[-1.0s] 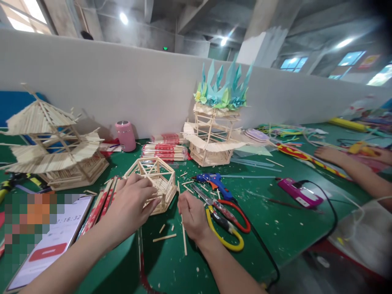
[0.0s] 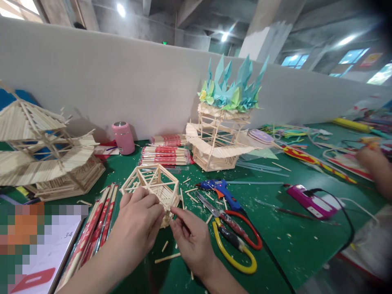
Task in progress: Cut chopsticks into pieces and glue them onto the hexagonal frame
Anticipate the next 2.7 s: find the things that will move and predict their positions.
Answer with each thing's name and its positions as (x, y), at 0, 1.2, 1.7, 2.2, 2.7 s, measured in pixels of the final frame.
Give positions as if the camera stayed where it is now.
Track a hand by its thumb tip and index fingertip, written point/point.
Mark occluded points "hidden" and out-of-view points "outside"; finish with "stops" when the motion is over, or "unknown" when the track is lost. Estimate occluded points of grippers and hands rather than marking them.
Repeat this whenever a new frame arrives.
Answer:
short chopstick piece: (163, 212) (159, 218) (160, 219) (159, 219) (119, 261)
left hand: (163, 209)/(160, 222) (148, 219)/(152, 218) (146, 220)/(151, 222) (150, 219)/(153, 216) (89, 245)/(88, 262)
right hand: (173, 221)/(167, 211) (170, 224)/(166, 212) (170, 225)/(166, 212) (170, 225)/(167, 212) (185, 215)/(187, 225)

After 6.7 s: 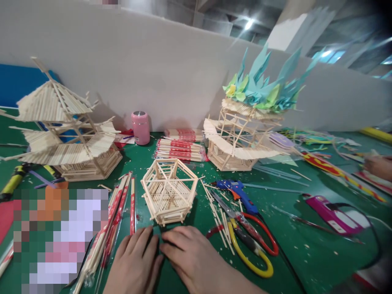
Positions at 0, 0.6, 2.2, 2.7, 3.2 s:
long bare chopstick: hidden hidden (244, 184) (297, 192) (242, 210)
short chopstick piece: hidden (196, 239) (206, 234) stops
left hand: (156, 253)/(158, 237) (135, 231)/(127, 239) unknown
right hand: (170, 259)/(159, 251) (194, 236)/(191, 241) (232, 190)/(231, 191) (267, 177)/(259, 175) (227, 187)/(220, 181)

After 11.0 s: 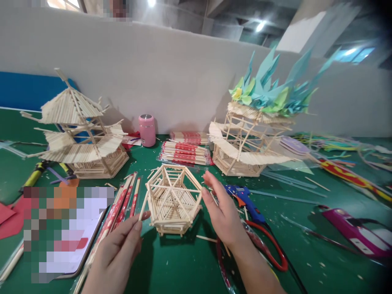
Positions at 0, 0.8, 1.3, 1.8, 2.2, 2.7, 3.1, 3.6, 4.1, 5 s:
long bare chopstick: (135, 233) (141, 229) (134, 230) (128, 232) (100, 242) (102, 240) (99, 235) (98, 233) (93, 236) (99, 232)
left hand: (143, 223)/(146, 216) (150, 212)/(151, 210) (146, 212)/(145, 219) (135, 213)/(137, 209) (136, 223)/(143, 212) (141, 219)/(149, 207) (142, 215)/(147, 208) (142, 212)/(144, 212) (142, 211)/(145, 209) unknown
right hand: (204, 189)/(204, 171) (213, 205)/(208, 193) (222, 207)/(224, 192) (231, 204)/(233, 192) (215, 195)/(209, 183) (165, 193)/(156, 194) (159, 199)/(153, 203) (159, 200)/(152, 205) stops

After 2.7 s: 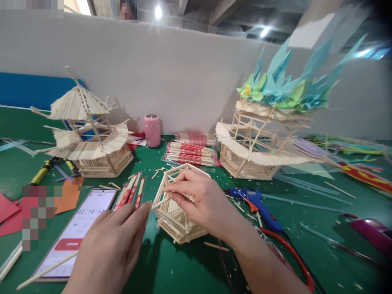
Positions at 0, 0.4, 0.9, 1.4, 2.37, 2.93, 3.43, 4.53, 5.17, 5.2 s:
long bare chopstick: (101, 240) (98, 235) (97, 233) (93, 235) (99, 231) (100, 231) (105, 228) (105, 226) (104, 222) (104, 222)
left hand: (145, 219)/(153, 207) (145, 215)/(151, 209) (145, 212)/(148, 212) (146, 211)/(149, 209) unknown
right hand: (171, 192)/(161, 193) (164, 198)/(157, 202) (164, 199)/(156, 205) (161, 201)/(157, 207) (163, 203)/(158, 204) (163, 202)/(157, 204) (163, 202)/(157, 205) (163, 200)/(160, 204) stops

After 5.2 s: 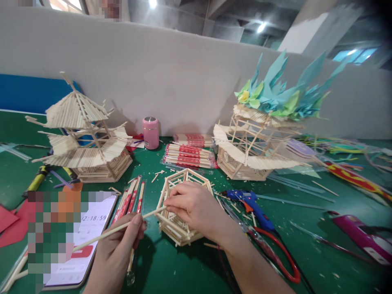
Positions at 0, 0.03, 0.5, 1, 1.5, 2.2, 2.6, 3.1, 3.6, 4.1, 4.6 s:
long bare chopstick: (110, 233) (110, 233) (111, 232) (106, 233) (103, 238) (104, 245) (107, 244) (107, 244) (106, 245) (105, 245) (103, 246)
left hand: (145, 215)/(144, 233) (145, 215)/(145, 233) (143, 215)/(144, 231) (152, 246)/(159, 236) (140, 228)/(147, 213) (140, 230)/(149, 215) (139, 231)/(148, 216) (138, 232)/(147, 218) (143, 231)/(144, 219) (138, 233)/(137, 222) (133, 236)/(140, 222)
right hand: (166, 209)/(163, 210) (166, 209)/(163, 209) (166, 207)/(165, 209) (167, 207)/(166, 209) (167, 208)/(166, 209) (170, 206)/(165, 207) (175, 204)/(169, 202) (169, 205)/(167, 207) stops

